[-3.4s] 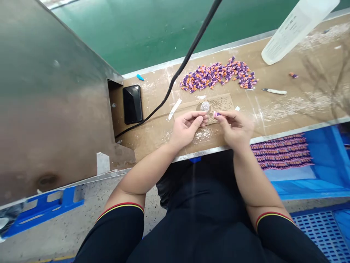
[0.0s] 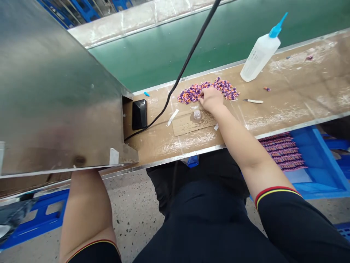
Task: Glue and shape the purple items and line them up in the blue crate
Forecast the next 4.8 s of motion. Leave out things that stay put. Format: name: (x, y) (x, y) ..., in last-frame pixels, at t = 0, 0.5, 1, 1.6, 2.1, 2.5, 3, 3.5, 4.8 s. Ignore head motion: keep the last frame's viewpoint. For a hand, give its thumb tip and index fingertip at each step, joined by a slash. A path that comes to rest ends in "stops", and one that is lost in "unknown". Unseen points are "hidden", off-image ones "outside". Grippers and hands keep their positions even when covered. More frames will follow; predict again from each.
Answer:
purple and orange toy figure: hidden hidden (201, 109) (196, 112) (196, 107) (194, 106) (194, 113) (200, 114) (192, 115)
right hand: (199, 98)/(199, 97) (205, 95)/(201, 96) (202, 109)/(199, 111) (198, 112)/(195, 114) (195, 105)/(195, 106) (195, 106)/(192, 106) (195, 114)/(192, 112) (200, 115)/(197, 112) (193, 117)/(190, 117)

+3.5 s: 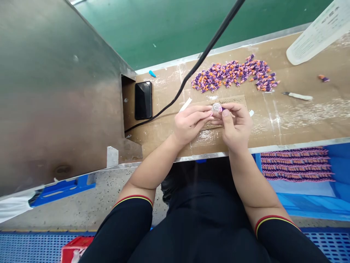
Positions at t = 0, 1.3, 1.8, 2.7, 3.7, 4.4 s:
purple and orange toy figure: (222, 110) (212, 111) (212, 112) (214, 112) (254, 127) (269, 181)
left hand: (213, 118)/(213, 115) (210, 109)/(208, 110) (213, 114)/(213, 112) (216, 116)/(215, 109) (218, 118)/(215, 108) (219, 114)/(210, 108)
right hand: (223, 112)/(218, 106) (213, 114)/(208, 112) (212, 114)/(209, 112) (214, 113)/(210, 110) (255, 129)/(253, 127) (268, 182)/(264, 181)

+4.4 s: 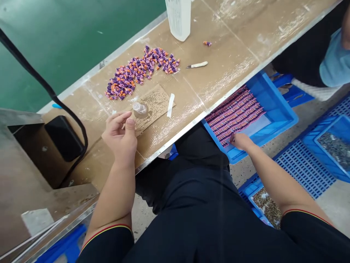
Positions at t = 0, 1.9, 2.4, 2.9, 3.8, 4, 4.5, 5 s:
purple and orange toy figure: hidden hidden hidden hidden (137, 100) (137, 103) (138, 109) (132, 106)
small pink plastic piece: hidden hidden hidden hidden (124, 117) (123, 117) (118, 117) (117, 116)
right hand: (231, 142)/(229, 143) (179, 75)/(176, 72) (177, 70)/(174, 69) (151, 84)/(145, 77) (133, 102)/(138, 101) (136, 104)/(136, 103) (139, 109)/(136, 112) (133, 107)/(130, 108)

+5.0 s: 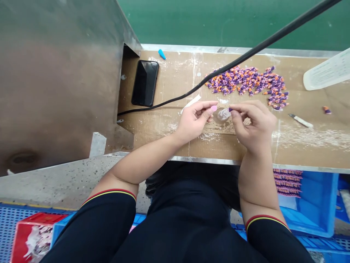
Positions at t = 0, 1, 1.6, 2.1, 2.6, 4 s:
purple and orange toy figure: (230, 110) (221, 111) (220, 110) (220, 111) (220, 111) (221, 108)
left hand: (220, 109)/(221, 105) (220, 109)/(217, 111) (221, 111)/(218, 112) (223, 115)/(220, 114) (222, 117)/(220, 116) (216, 122)/(225, 105)
right hand: (231, 112)/(227, 109) (219, 116)/(217, 113) (219, 115)/(216, 112) (220, 114)/(217, 113) (218, 115)/(216, 114) (220, 113)/(218, 111)

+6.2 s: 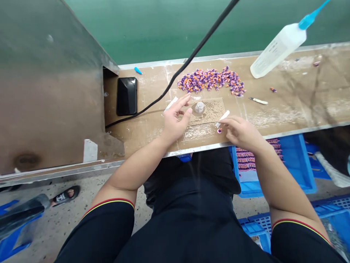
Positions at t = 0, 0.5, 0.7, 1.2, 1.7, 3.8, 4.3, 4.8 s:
purple and orange toy figure: (220, 131) (267, 147) (249, 168) (243, 173) (244, 173) hidden hidden hidden
left hand: (192, 110)/(192, 96) (191, 109)/(186, 96) (197, 111)/(190, 98) (183, 109)/(187, 103) (181, 108)/(185, 103) unknown
right hand: (226, 131)/(216, 125) (262, 147)/(263, 146) (251, 169)/(248, 170) (245, 174)/(241, 175) (245, 176)/(241, 179) (235, 101)/(231, 100) (219, 72)/(216, 67) (199, 92)/(197, 93)

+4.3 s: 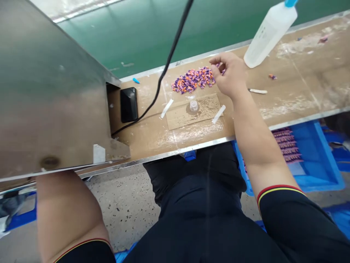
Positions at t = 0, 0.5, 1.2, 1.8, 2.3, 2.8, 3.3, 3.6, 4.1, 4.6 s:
purple and orange toy figure: hidden hidden (196, 97) (194, 104) (191, 99) (188, 98) (186, 96) (185, 96) (182, 97) (181, 97)
small pink plastic piece: hidden (157, 151) (178, 101) (180, 101) (181, 101) (181, 100) (180, 98) (177, 96) (179, 97) (180, 98)
right hand: (208, 69)/(205, 65) (193, 92)/(191, 93) (197, 97)/(194, 98) (193, 104)/(193, 107) (190, 98)/(190, 101) (187, 98)/(188, 99) (185, 99)/(183, 97) (184, 99)/(182, 96) (183, 99)/(180, 99) (182, 101)/(182, 100)

